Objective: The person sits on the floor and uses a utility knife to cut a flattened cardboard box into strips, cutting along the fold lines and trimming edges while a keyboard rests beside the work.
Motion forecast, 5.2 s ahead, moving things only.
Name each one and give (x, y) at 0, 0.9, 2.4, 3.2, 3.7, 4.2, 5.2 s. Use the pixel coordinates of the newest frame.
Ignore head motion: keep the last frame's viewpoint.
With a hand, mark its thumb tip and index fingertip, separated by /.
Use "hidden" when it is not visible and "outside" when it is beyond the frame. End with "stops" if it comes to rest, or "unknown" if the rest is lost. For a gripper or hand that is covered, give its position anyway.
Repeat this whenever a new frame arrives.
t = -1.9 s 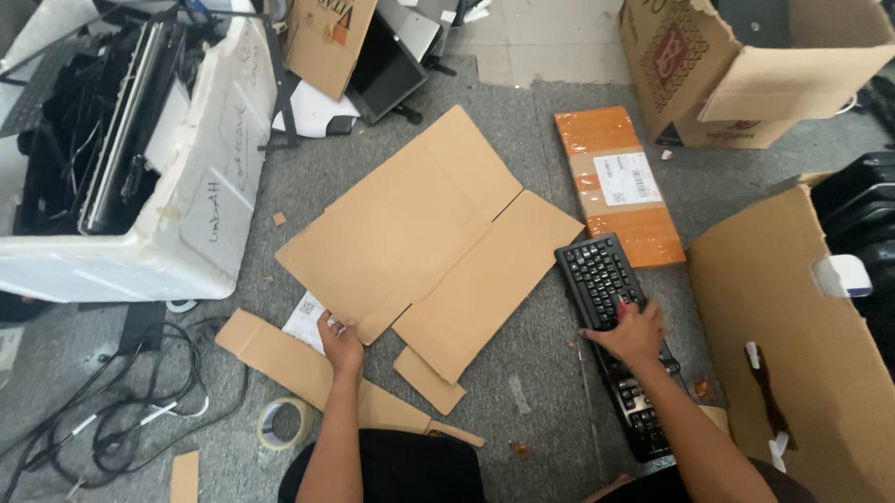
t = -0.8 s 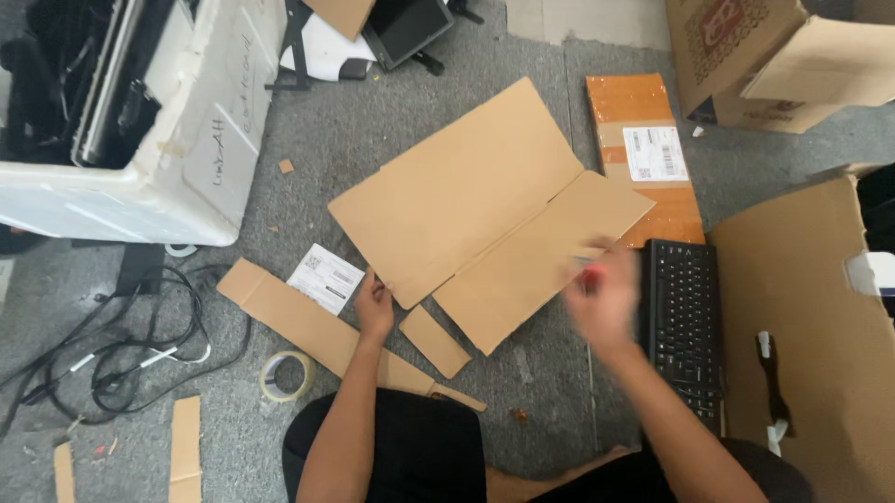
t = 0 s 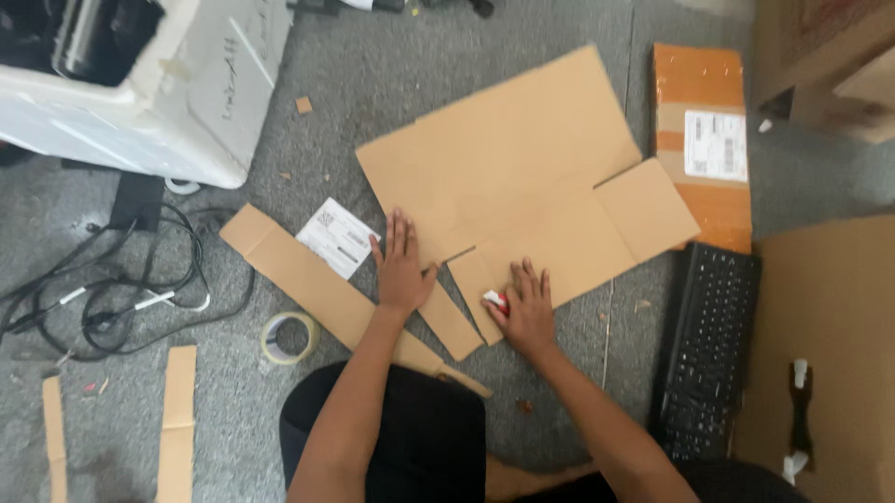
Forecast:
red utility knife: (498, 302) (462, 279) (460, 277) (460, 275) (459, 274) (459, 273) (513, 350)
left hand: (441, 262)/(407, 214) (442, 265)/(431, 232) (443, 268)/(439, 240) (445, 269)/(440, 241) unknown
right hand: (483, 301)/(506, 292) (459, 284)/(470, 281) (458, 285)/(464, 280) (459, 283)/(466, 277) (459, 287)/(465, 277) (458, 281)/(465, 271) (498, 342)/(506, 346)

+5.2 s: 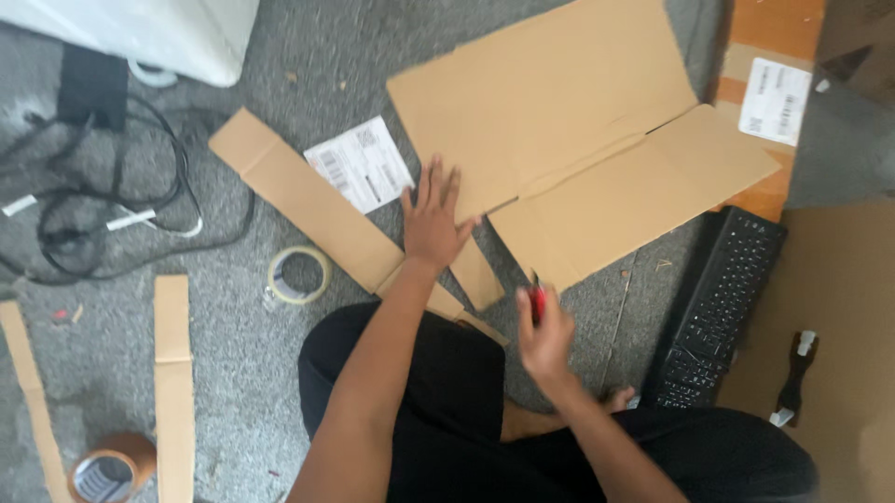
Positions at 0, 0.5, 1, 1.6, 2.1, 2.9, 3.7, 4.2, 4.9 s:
flattened cardboard box: (573, 140) (615, 154) (659, 132) (505, 169) (484, 150) stops
red utility knife: (537, 300) (649, 305) (761, 253) (645, 248) (608, 207) (580, 177) (573, 158) (569, 167) (575, 228)
left hand: (479, 217)/(454, 168) (492, 190)/(478, 154) (501, 173)/(485, 161) (596, 328)/(590, 342) (542, 248)/(546, 190) (573, 189)/(568, 134) (559, 186)/(566, 141) (552, 186)/(563, 143) (566, 184)/(566, 142)
right hand: (522, 291)/(529, 296) (626, 275)/(652, 283) (736, 224)/(756, 242) (617, 240)/(637, 246) (594, 211)/(611, 204) (574, 187)/(583, 183) (568, 158)/(576, 164) (567, 168)/(574, 175) (574, 237)/(580, 237)

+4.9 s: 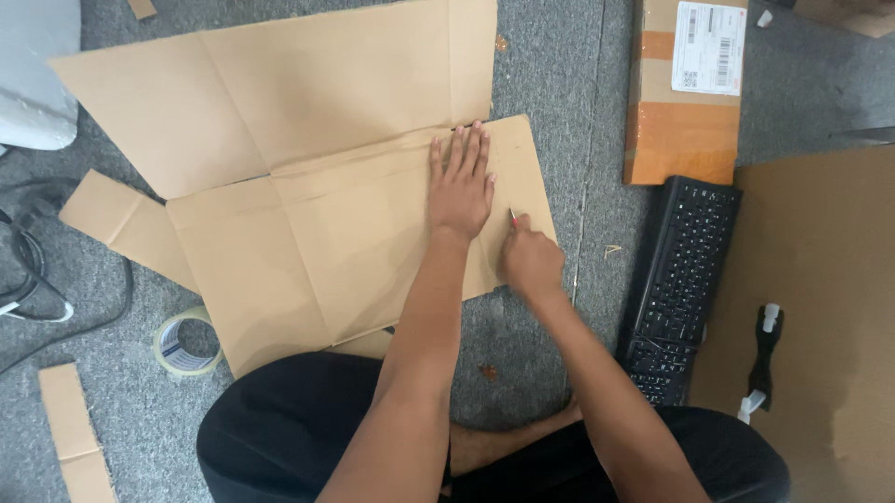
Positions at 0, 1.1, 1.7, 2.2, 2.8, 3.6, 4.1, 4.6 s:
red utility knife: (515, 221) (517, 201) (504, 173) (523, 246) (545, 301) (500, 144) (497, 150) hidden
right hand: (514, 231)/(522, 229) (513, 209)/(526, 199) (500, 178)/(511, 177) (520, 251)/(528, 245) (538, 300)/(545, 305) (497, 149)/(507, 149) (496, 159)/(505, 153) (532, 276)/(535, 277)

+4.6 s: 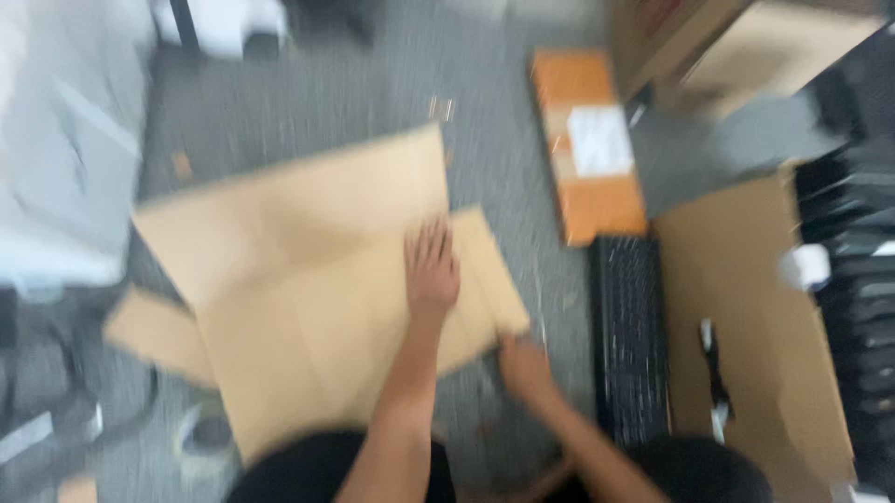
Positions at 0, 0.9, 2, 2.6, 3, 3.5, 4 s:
red utility knife: hidden hidden hidden hidden (492, 297) (455, 230) (452, 236)
right hand: (507, 341)/(510, 342) (469, 244)/(473, 252) (455, 230)/(460, 221) (503, 345)/(509, 336) (489, 300)/(496, 302) (451, 234)/(460, 231) (453, 241)/(459, 238)

